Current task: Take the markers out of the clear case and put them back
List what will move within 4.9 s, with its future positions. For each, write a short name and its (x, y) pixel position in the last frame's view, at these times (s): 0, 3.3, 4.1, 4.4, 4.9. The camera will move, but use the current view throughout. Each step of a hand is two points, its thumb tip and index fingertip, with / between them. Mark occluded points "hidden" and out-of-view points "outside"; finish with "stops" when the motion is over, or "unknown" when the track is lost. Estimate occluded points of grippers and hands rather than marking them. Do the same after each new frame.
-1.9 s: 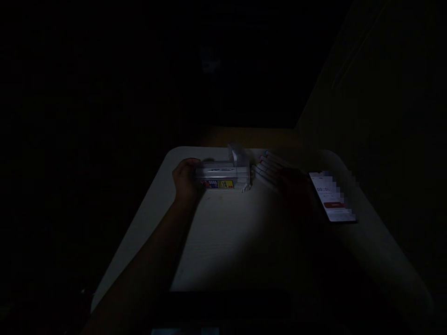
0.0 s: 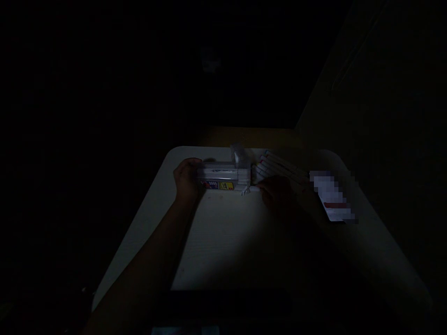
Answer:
white marker: hidden (231, 184) (240, 187) (236, 187) (235, 187)

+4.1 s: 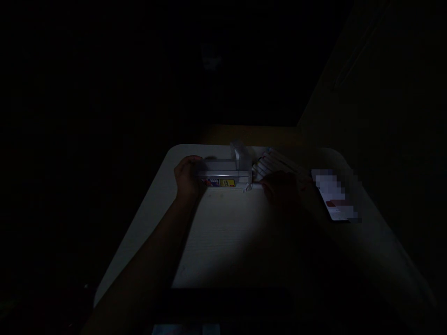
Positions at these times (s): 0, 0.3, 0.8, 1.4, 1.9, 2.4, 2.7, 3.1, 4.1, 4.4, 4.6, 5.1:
white marker: (241, 185) (237, 185) (235, 185) (282, 168) (279, 167) hidden hidden hidden hidden hidden hidden hidden
white marker: hidden hidden hidden hidden hidden hidden (229, 183) (234, 186) (237, 186) (234, 185) (247, 183) (281, 168)
right hand: (263, 186)/(260, 185) (260, 187)/(254, 181) (259, 188)/(252, 181) (289, 175)/(291, 166) (282, 174)/(286, 165) (283, 175)/(280, 169) (254, 189)/(250, 188) (259, 186)/(257, 186) (257, 189)/(251, 181) (257, 188)/(249, 183) (269, 186)/(261, 179) (286, 176)/(290, 169)

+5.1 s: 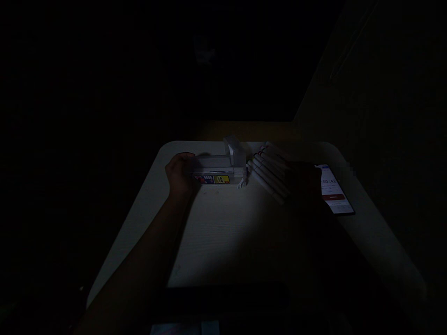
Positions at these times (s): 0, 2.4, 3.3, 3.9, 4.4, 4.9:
white marker: hidden hidden (225, 175) (282, 165) (281, 163) hidden

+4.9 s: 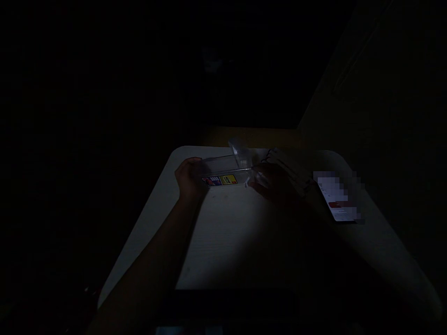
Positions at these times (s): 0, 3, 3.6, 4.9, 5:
white marker: hidden (295, 159) (285, 168) (235, 171) (234, 171)
left hand: (194, 165)/(200, 161) (230, 179)/(216, 155) (231, 180)/(218, 155) stops
right hand: (252, 181)/(252, 170) (329, 168)/(324, 162) (312, 172)/(313, 164) (268, 178)/(257, 169) (272, 178)/(261, 167)

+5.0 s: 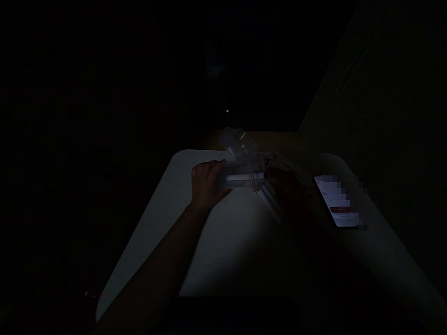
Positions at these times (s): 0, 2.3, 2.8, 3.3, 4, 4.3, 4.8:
white marker: hidden (296, 169) (294, 171) (292, 174) (263, 179) (253, 180) (249, 180)
right hand: (277, 184)/(266, 173) (305, 177)/(307, 169) unknown

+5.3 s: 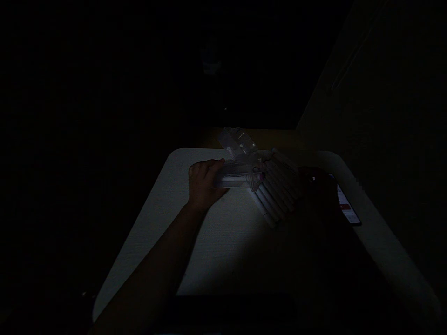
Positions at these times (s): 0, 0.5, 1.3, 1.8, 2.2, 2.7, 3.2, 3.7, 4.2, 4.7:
white marker: hidden (285, 171) (293, 165) (299, 160) (300, 168) (269, 179) (254, 181) (243, 181) (238, 182) (235, 181)
right hand: (300, 172)/(295, 171) (293, 178)/(294, 172) unknown

